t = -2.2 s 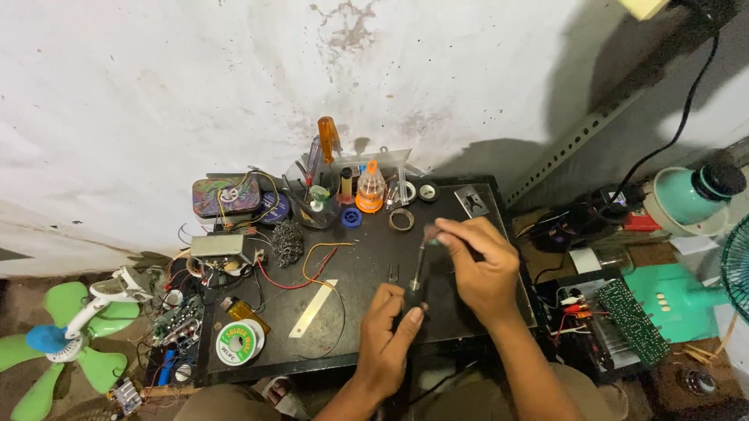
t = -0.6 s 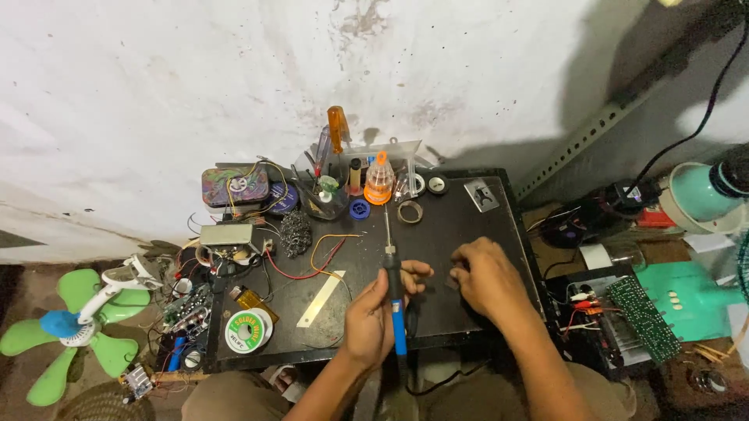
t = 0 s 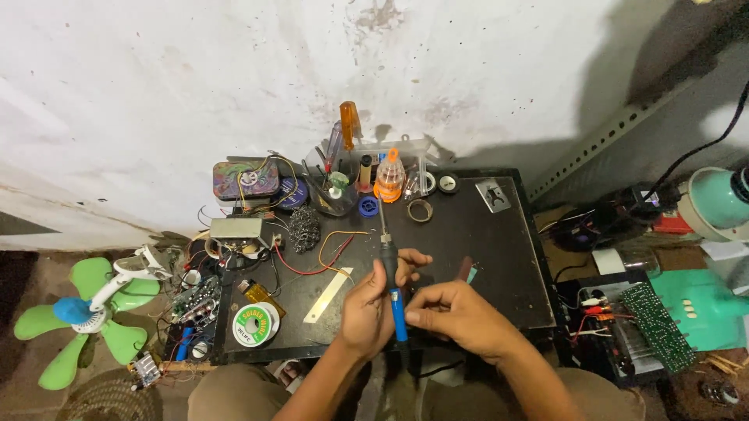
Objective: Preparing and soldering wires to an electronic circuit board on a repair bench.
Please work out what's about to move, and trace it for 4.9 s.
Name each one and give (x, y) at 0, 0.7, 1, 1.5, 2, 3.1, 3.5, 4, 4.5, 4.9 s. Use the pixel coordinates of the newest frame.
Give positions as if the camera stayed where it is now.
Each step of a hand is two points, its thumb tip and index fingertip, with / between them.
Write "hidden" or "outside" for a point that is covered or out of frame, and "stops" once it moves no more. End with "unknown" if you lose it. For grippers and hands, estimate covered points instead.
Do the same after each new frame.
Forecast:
blue-handled soldering iron: (392, 281) (401, 263) (400, 259) (389, 253) (431, 249) (506, 220) (505, 222) (507, 227) stops
left hand: (377, 259)/(400, 287) (392, 261)/(416, 253) (398, 265)/(412, 254) (387, 257)/(400, 246) (426, 282)/(422, 241) (301, 232)/(304, 223) (300, 235)/(303, 227) (285, 226)/(291, 221) (269, 226)/(275, 218) (265, 223)/(273, 214)
right hand: (404, 315)/(405, 323) (401, 317)/(408, 312) (409, 303)/(427, 305) (408, 296)/(417, 297) (441, 283)/(444, 275) (505, 250)/(517, 248) (499, 247)/(516, 245) (507, 235)/(533, 236) (364, 253)/(355, 244) (355, 237)/(357, 231)

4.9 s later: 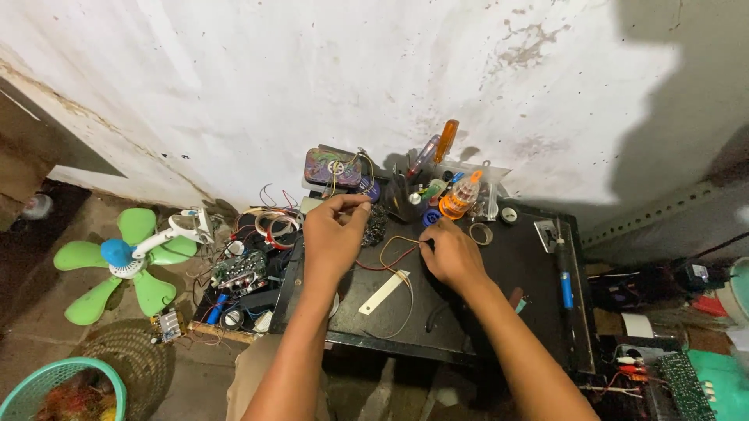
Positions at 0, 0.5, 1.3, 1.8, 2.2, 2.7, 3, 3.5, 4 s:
yellow wire: (385, 246) (410, 227) (421, 238) (417, 229) (428, 209) (439, 223) (427, 260) (424, 309) (432, 316)
thin grey-black wire: (412, 303) (412, 303) (412, 303) (433, 278) (423, 268) (400, 240) (390, 247) (374, 259) (374, 259)
left hand: (364, 213)/(370, 207) (407, 254)/(407, 243) (396, 235)/(388, 219) (437, 292)/(421, 293) (422, 285)/(415, 284) (401, 250)/(396, 244) (438, 231)/(445, 230) (428, 268)/(431, 271) (441, 271)/(441, 276)
right hand: (423, 246)/(423, 241) (438, 240)/(442, 237) (472, 246)/(467, 239) (465, 239)/(460, 238) (481, 222)/(476, 220) (500, 229)/(493, 226) (480, 261)/(471, 254) (468, 306)/(479, 303) (478, 318)/(478, 316)

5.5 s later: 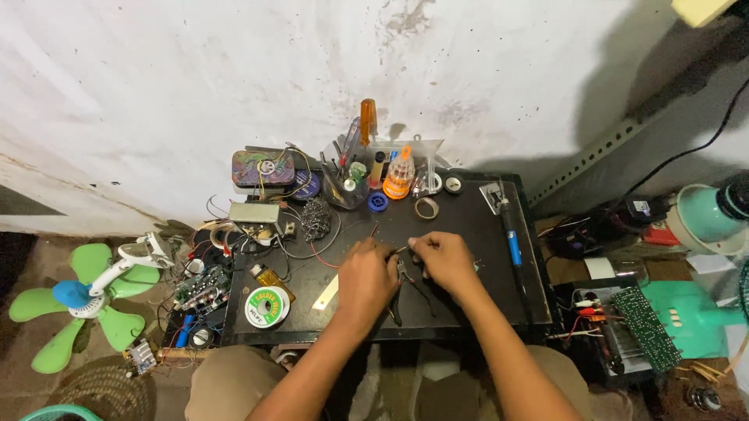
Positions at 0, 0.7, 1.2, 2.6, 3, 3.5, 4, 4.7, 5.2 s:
yellow wire: (397, 251) (386, 256) (364, 278) (364, 278) (364, 278) (364, 278) (364, 278) (365, 280) (377, 304)
green-labelled solder spool: (267, 306) (267, 306) (269, 306) (299, 317) stops
red wire: (326, 263) (326, 263) (340, 266) (368, 255) (366, 254) (373, 263) (348, 211) (333, 240) (351, 233)
thin grey-black wire: (318, 251) (318, 251) (318, 251) (318, 251) (337, 251) (339, 242) (327, 197) (353, 243) (317, 258)
left hand: (396, 261)/(389, 257) (383, 272)/(377, 260) (289, 315)/(259, 279) (291, 338)/(319, 295) (337, 265)/(325, 247) (330, 252)/(331, 248) (319, 229)/(319, 226) (324, 249)/(325, 238) (386, 255)/(387, 251)
right hand: (413, 243)/(412, 249) (414, 241)/(419, 241) (364, 230)/(361, 222) (397, 209)/(393, 204) (388, 215)/(385, 215) (408, 227)/(408, 226) (411, 239)/(409, 239) (397, 262)/(397, 265) (406, 251)/(401, 249)

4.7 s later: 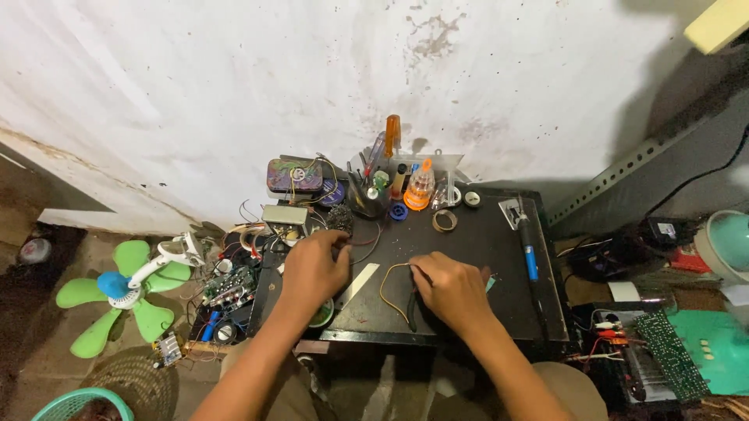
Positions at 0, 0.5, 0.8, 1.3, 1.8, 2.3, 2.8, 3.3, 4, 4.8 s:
blue-handled soldering iron: (528, 244) (528, 244) (528, 244) (528, 244) (528, 244) (526, 242) (527, 243) (528, 245) (544, 246) (490, 287)
yellow wire: (383, 283) (393, 304) (402, 309) stops
red wire: (355, 243) (371, 239) stops
thin grey-black wire: (373, 248) (343, 261) stops
left hand: (346, 251)/(347, 240) (404, 259)/(405, 256) (401, 251)/(404, 250) (404, 250)/(407, 250) (415, 252)/(418, 250) (412, 256)/(415, 254) (406, 258)/(407, 258) (405, 258)/(406, 257) (403, 257)/(407, 258) (410, 255)/(411, 256)
right hand: (414, 267)/(414, 270) (423, 256)/(418, 254) (438, 278)/(438, 270) (434, 260)/(432, 249) (436, 252)/(431, 247) (508, 242)/(533, 224) (524, 250)/(535, 247) (509, 257)/(503, 254) (563, 261)/(544, 252) (489, 280)/(483, 269)

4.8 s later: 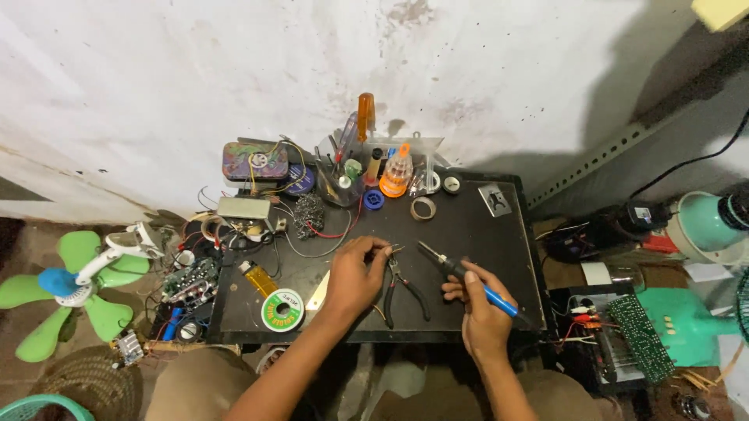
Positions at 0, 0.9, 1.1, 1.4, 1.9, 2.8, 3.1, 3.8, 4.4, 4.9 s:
right hand: (470, 274)/(463, 261) (449, 283)/(448, 265) stops

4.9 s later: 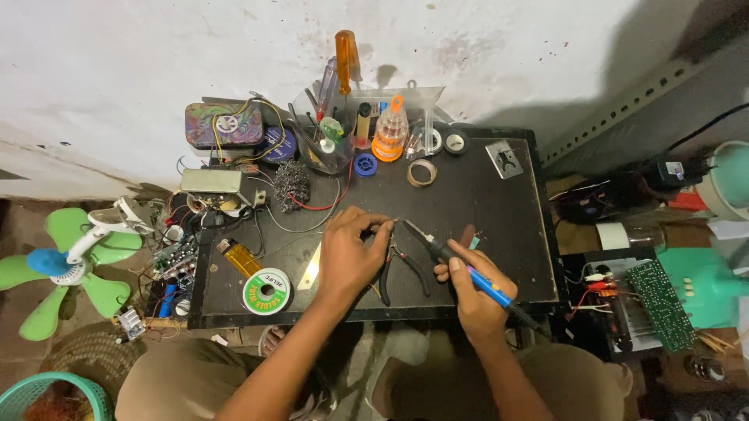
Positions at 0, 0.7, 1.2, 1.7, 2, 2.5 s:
left hand: (389, 224)/(388, 220) (391, 224)/(390, 221) (390, 222)/(390, 215) (372, 223)/(380, 208) (370, 222)/(375, 205) (371, 224)/(377, 219)

